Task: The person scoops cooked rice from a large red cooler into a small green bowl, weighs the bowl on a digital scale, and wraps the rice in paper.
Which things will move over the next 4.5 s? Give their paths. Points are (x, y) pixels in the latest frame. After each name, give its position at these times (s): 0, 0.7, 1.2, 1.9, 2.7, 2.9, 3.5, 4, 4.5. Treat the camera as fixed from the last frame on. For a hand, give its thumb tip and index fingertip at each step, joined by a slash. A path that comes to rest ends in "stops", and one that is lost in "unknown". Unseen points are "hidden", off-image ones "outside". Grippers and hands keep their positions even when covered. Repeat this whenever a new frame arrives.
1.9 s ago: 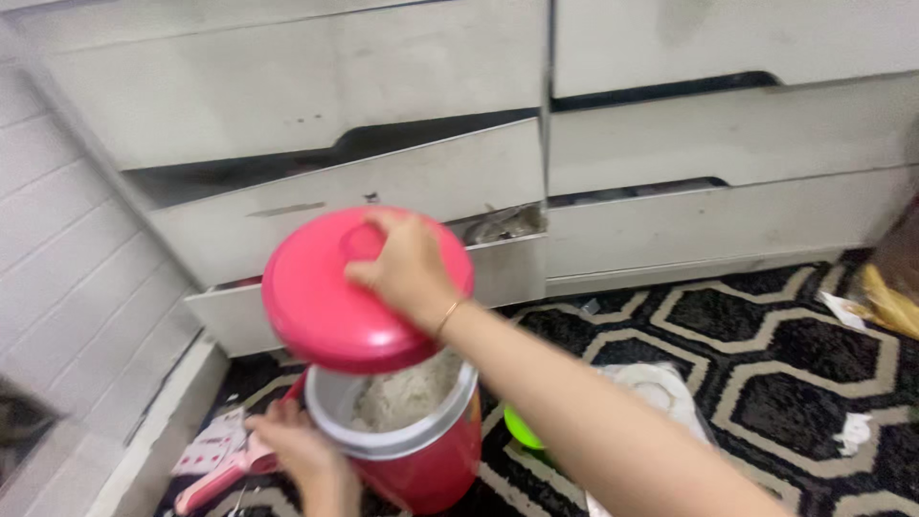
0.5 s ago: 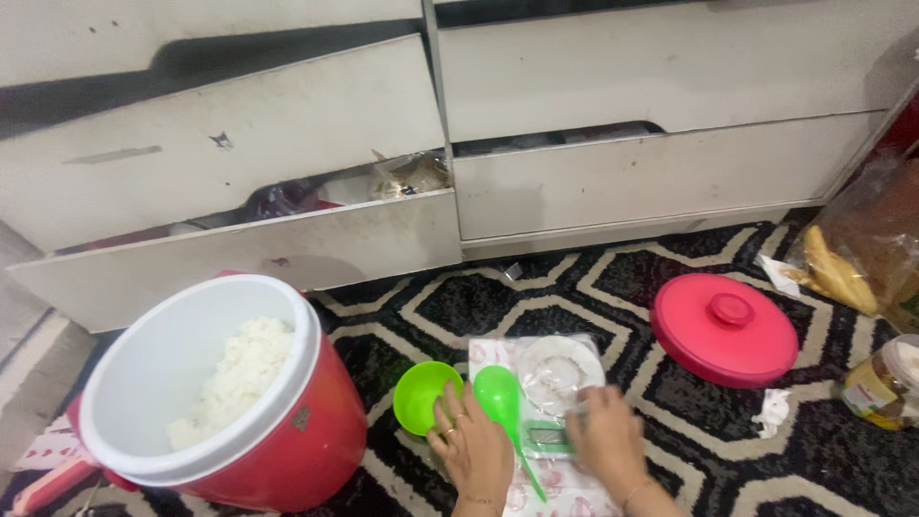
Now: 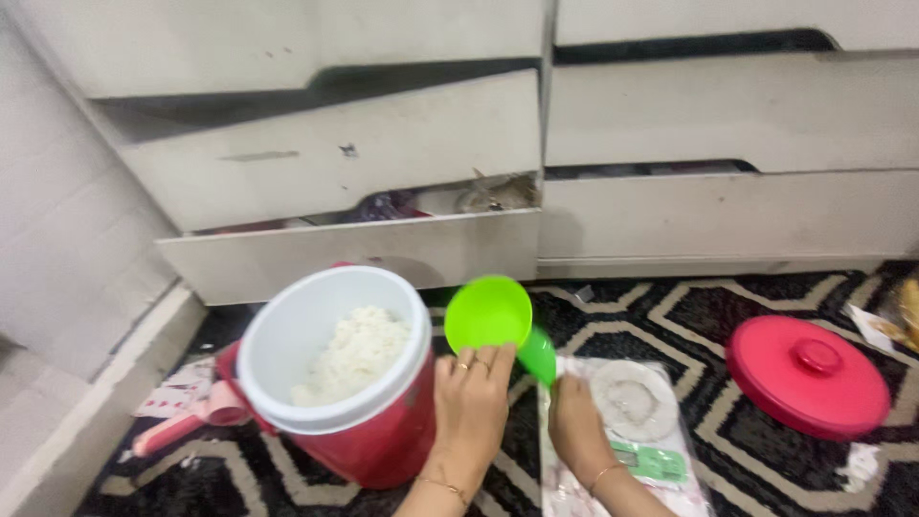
small green bowl: (488, 317) (320, 361) stops
green rice scoop: (540, 360) (381, 330) stops
white and green digital scale: (639, 418) (639, 418) (639, 418) (639, 418) (624, 397) (623, 399) (659, 470) (706, 427) (731, 120)
pink-patterned wrapping papers: (610, 462) (610, 462) (610, 462) (610, 462) (610, 462) (610, 462) (622, 425) (677, 460) (648, 403)
clear plastic bag: (620, 442) (620, 442) (603, 440) (619, 438) (613, 428) (614, 427) (641, 450) (718, 443) (709, 438)
left hand: (498, 372)/(506, 348) (499, 442)/(512, 408) (623, 491)/(610, 481) (630, 420)/(626, 430) (626, 418)/(625, 424) (627, 418)/(626, 423) (542, 413)/(588, 426) (568, 384)/(598, 397) (629, 453)/(670, 458)
right hand: (557, 391)/(559, 388) (545, 339)/(554, 334) (648, 461)/(680, 427) (624, 462)/(615, 444) (616, 466)/(609, 425) (625, 457)/(616, 423) outside/(664, 492) (720, 374)/(696, 348) (857, 96)/(813, 46)

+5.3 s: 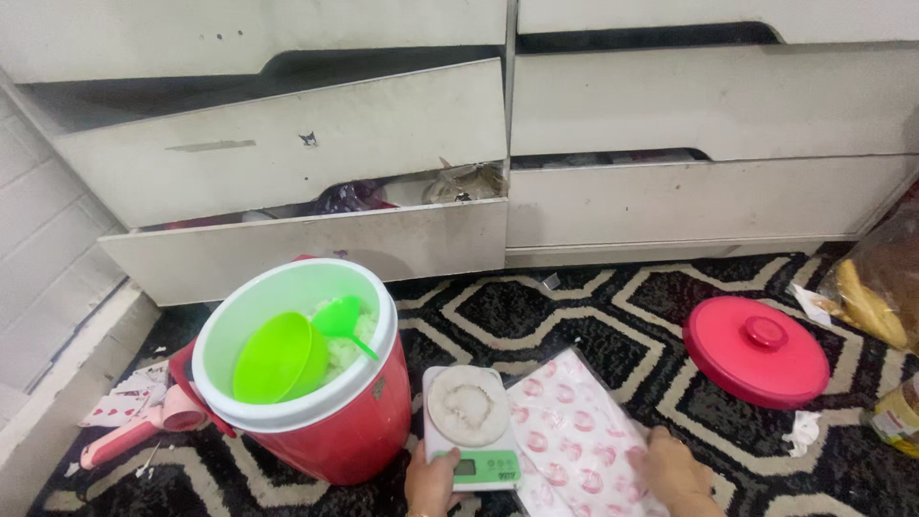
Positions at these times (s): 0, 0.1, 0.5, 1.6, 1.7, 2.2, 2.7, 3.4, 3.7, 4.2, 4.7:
white and green digital scale: (470, 425) (471, 429) (468, 442) stops
pink-patterned wrapping papers: (579, 442) (589, 442) (606, 400) (580, 405) (577, 403) (594, 405) (614, 444) (618, 271) (595, 402) stops
clear plastic bag: (586, 449) (596, 450) (610, 439) (603, 432) (593, 428) (600, 423) (601, 421) (613, 440) (619, 489) stops
left hand: (455, 449)/(445, 436) (454, 453)/(439, 441) (453, 479)/(416, 458) (573, 448)/(575, 432) (545, 448)/(539, 434) (542, 427)/(552, 432) (526, 425)/(548, 441) (537, 443)/(513, 427) (496, 418)/(488, 411) (545, 441)/(521, 412) (536, 435)/(519, 409)
right hand: (627, 450)/(654, 436) (645, 442)/(660, 448) (662, 423)/(666, 426) (562, 481)/(560, 441) (554, 479)/(549, 445) (558, 446)/(560, 423) (607, 448)/(593, 430) (716, 326)/(708, 318) (677, 469)/(636, 462) (635, 427)/(670, 418) (665, 409)/(666, 398)

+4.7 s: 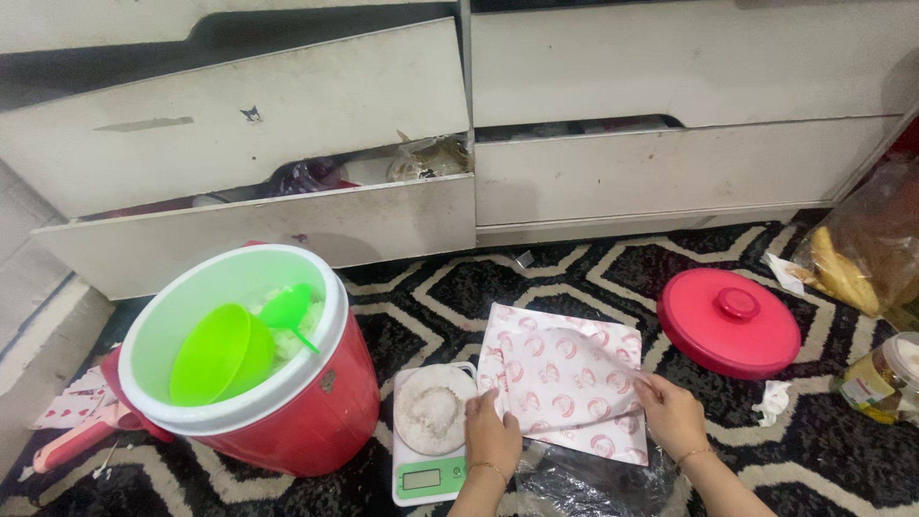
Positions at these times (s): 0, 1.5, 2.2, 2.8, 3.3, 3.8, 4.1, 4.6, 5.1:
red round cooler lid: (729, 322) (729, 322) (729, 322) (729, 322) (729, 322) (729, 322) (729, 322) (745, 302) (655, 298)
pink-patterned wrapping papers: (564, 381) (563, 374) (565, 387) (560, 392) (594, 415) (575, 416) (546, 391) stops
left hand: (508, 418)/(491, 392) (574, 386)/(585, 387) (528, 397)/(490, 397) (546, 447)/(497, 435) (538, 423)/(488, 428) (508, 406)/(500, 400) (553, 417)/(522, 365) (592, 392)/(572, 352) (572, 327)/(553, 299)
right hand: (639, 386)/(640, 375) (580, 439)/(587, 425) (619, 380)/(637, 374) (618, 371)/(623, 371) (655, 459)/(675, 430) (640, 436)/(645, 414) (683, 372)/(701, 344) (717, 317)/(749, 273) (662, 289)/(696, 275)

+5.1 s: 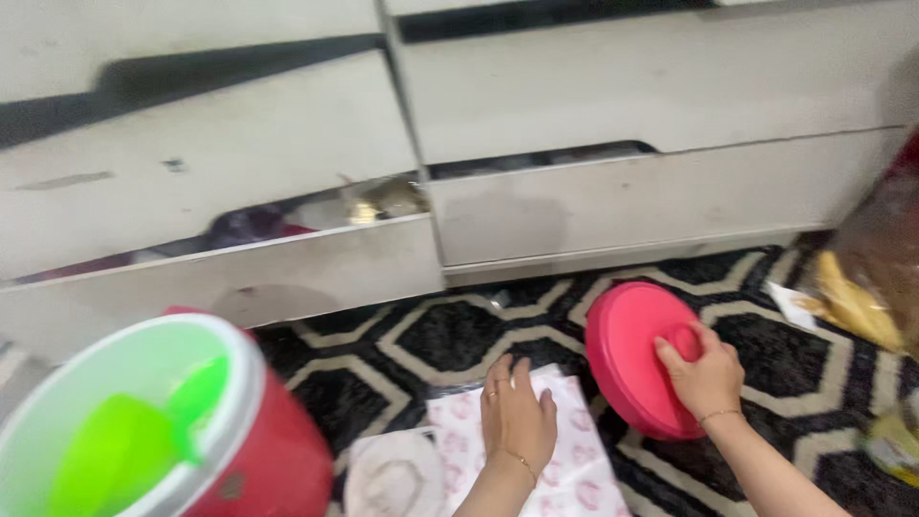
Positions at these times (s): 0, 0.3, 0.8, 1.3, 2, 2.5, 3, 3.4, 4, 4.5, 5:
red round cooler lid: (649, 359) (457, 383) (374, 400) stops
small green bowl: (115, 457) (115, 457) (115, 457) (115, 457) (115, 457) (115, 457) (115, 457) (115, 457) (163, 449) (155, 390) (55, 383)
green rice scoop: (194, 404) (194, 404) (194, 404) (194, 404) (194, 404) (194, 404) (194, 404) (194, 404) (218, 401) (259, 315) (247, 375)
white and green digital scale: (395, 481) (395, 481) (395, 481) (395, 481) (395, 481) outside outside outside stops
pink-patterned wrapping papers: (524, 452) (524, 452) (524, 452) (524, 452) (535, 496) outside outside outside stops
clear plastic bag: (459, 385) (459, 385) (459, 385) (459, 385) (459, 385) (490, 462) (503, 406) (445, 452) stops
crumpled white tissue: (802, 481) (802, 481) (802, 481) outside hidden hidden hidden hidden hidden hidden hidden
left hand: (551, 400)/(530, 365) (407, 402)/(386, 388) (485, 460)/(449, 419) (592, 470)/(567, 420) outside/(517, 497) outside outside/(410, 507) outside (101, 445)/(113, 399) (62, 417)/(47, 397) outside
right hand: (661, 342)/(700, 324) (454, 363)/(474, 330) (511, 357)/(519, 338) outside (662, 477)/(678, 467) outside/(602, 516) outside/(552, 493) outside (179, 445)/(243, 389) (274, 370)/(298, 339) (236, 384)/(243, 377)

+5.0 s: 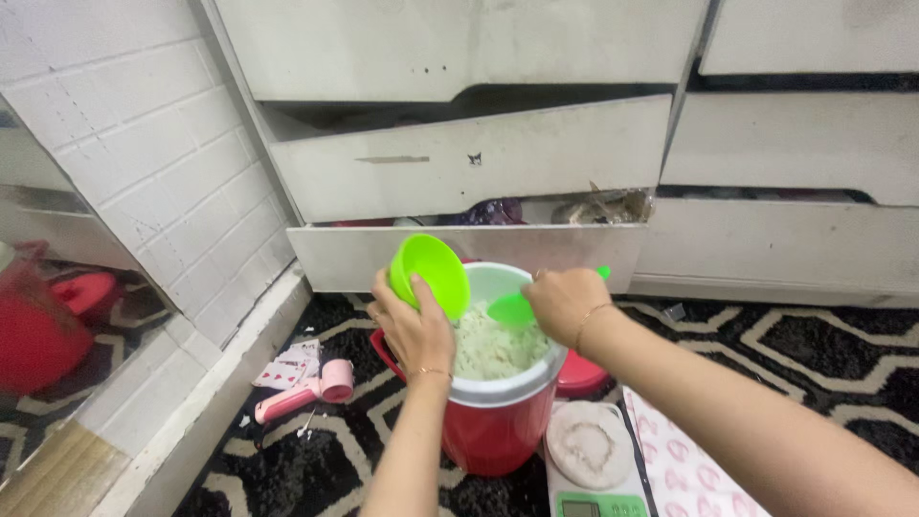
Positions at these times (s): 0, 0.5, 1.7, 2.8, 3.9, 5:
small green bowl: (429, 277) (422, 274) (493, 296) (464, 301) (598, 433) (598, 433)
green rice scoop: (528, 303) (540, 345) (525, 268) (498, 292) (643, 407) (446, 338)
left hand: (416, 281)/(386, 272) (399, 276)/(382, 270) (436, 278)/(445, 274) (431, 301)/(426, 288) (542, 449)/(543, 430) (417, 355)/(386, 341)
right hand: (544, 303)/(537, 302) (522, 342)/(522, 338) (551, 279)/(528, 263) (528, 307)/(518, 287) (638, 418)/(632, 417) (471, 332)/(470, 330)

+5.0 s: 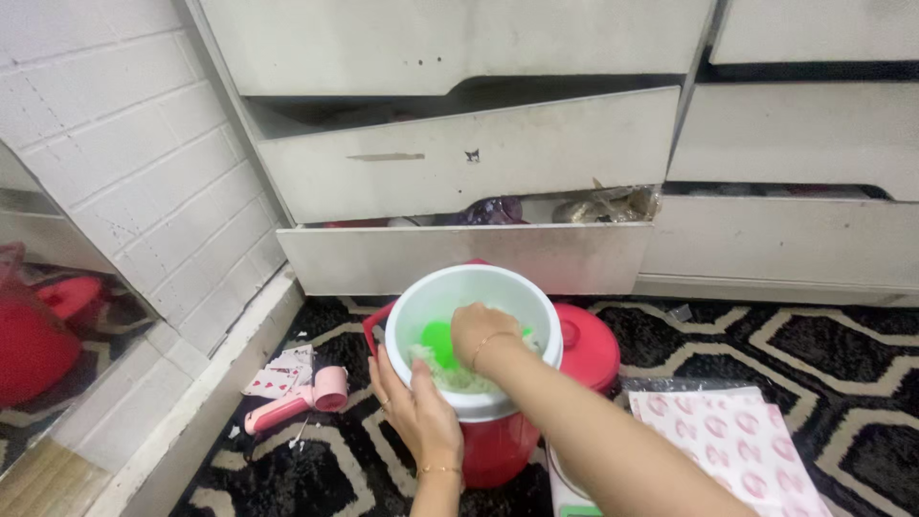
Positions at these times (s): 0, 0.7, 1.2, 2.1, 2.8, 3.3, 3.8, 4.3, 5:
green rice scoop: (444, 342) (494, 353) (633, 391) (641, 413) (633, 418) (600, 454) (622, 441) (564, 312) (662, 420)
left hand: (413, 361)/(380, 345) (401, 392)/(379, 385) (527, 446)/(549, 445) (531, 437)/(542, 429) (536, 434)/(547, 430) (530, 439)/(565, 434) (529, 438)/(550, 440) (530, 434)/(548, 430) (549, 423)/(600, 401)
right hand: (470, 335)/(469, 333) (512, 351)/(513, 361) (658, 411)/(645, 389) (669, 453)/(656, 425) (648, 448)/(642, 443) (634, 486)/(620, 446) (637, 462)/(626, 467) (581, 344)/(575, 306) (667, 426)/(646, 426)

